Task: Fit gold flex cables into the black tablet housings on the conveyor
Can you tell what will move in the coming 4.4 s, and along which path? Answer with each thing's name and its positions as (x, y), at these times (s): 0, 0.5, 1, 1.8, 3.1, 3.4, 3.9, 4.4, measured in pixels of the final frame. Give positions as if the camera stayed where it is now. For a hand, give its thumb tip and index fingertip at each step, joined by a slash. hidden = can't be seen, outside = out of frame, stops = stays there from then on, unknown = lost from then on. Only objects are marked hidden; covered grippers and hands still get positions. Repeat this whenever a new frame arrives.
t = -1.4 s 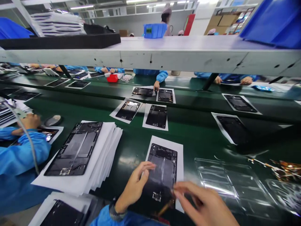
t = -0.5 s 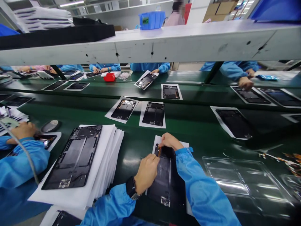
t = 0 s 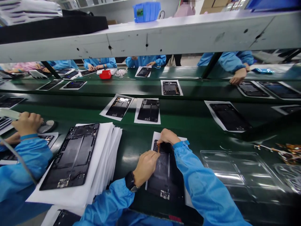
gold flex cable: (158, 148) (158, 149) (158, 154) (158, 152) (168, 153) (168, 152) (166, 151) (130, 112)
left hand: (156, 157)/(161, 157) (156, 159)/(159, 159) (157, 162)/(159, 161) (157, 164)/(160, 160) (155, 174)/(155, 150) (155, 173)/(155, 150) (155, 172)/(156, 150) (165, 141)/(166, 138)
right hand: (158, 144)/(162, 140) (158, 143)/(161, 139) (160, 143)/(164, 140) (170, 145)/(165, 145) (157, 165)/(155, 163) (157, 164)/(153, 167) (158, 166)/(154, 168) (197, 169)/(196, 174)

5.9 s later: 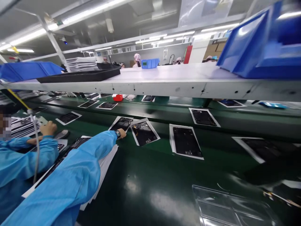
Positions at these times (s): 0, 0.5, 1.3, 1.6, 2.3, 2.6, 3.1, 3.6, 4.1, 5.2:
black tablet housing on white sheet: (121, 124) (142, 153) (155, 199) stops
gold flex cable: hidden hidden (151, 175) (147, 172) (149, 174) (149, 176) (149, 177) (148, 178) (149, 175) (156, 179)
left hand: (132, 134)/(131, 131) (145, 172)/(143, 171) (141, 186)/(146, 183) (139, 181)/(140, 185) (141, 183)/(142, 185) (141, 183)/(144, 184) (144, 187)/(146, 187) (144, 187)/(146, 186) (144, 190)/(146, 185) (138, 201)/(142, 172)

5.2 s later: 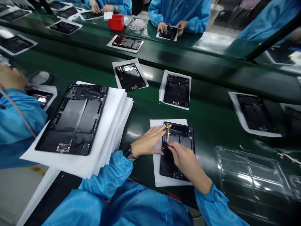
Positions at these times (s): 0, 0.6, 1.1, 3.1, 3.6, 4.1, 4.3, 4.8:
black tablet housing on white sheet: (177, 90) (177, 90) (177, 90) hidden hidden (180, 157) stops
gold flex cable: (168, 134) (167, 133) (167, 134) (181, 73) stops
gold flex cable: hidden hidden hidden (271, 193) (251, 182) (228, 169) (194, 146) (171, 135)
right hand: (170, 147)/(167, 148) (166, 147)/(165, 150) (166, 147)/(165, 148) (264, 201)/(257, 193) unknown

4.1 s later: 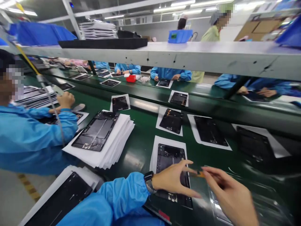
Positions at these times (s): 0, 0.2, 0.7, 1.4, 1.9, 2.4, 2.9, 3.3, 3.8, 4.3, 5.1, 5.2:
gold flex cable: (198, 174) (175, 156) (162, 150) (163, 152) (163, 151) (164, 151) (164, 151) (164, 151) (164, 149) (166, 151) (163, 152) (162, 152)
left hand: (197, 196)/(193, 161) (171, 164)/(175, 156) (162, 158)/(164, 158) (161, 158)/(164, 158) (161, 158)/(165, 157) (162, 161)/(165, 160) (162, 163)/(165, 162) (162, 163)/(164, 162) (162, 164)/(165, 163) (161, 165)/(166, 165) (158, 170)/(163, 148) (158, 170)/(163, 148)
right hand: (208, 175)/(206, 173) (179, 149)/(178, 149) (163, 146)/(162, 145) (161, 148)/(165, 143) (163, 148)/(166, 144) (162, 147)/(167, 142) (162, 147)/(167, 142) (163, 146)/(168, 142) (172, 145)/(168, 144) (175, 166)/(173, 164) (164, 164)/(163, 167) (162, 164)/(162, 167)

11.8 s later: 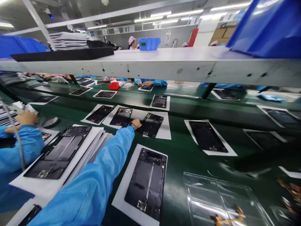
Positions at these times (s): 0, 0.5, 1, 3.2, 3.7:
black tablet housing on white sheet: (151, 124) (152, 124) (153, 124) (60, 160) (58, 159)

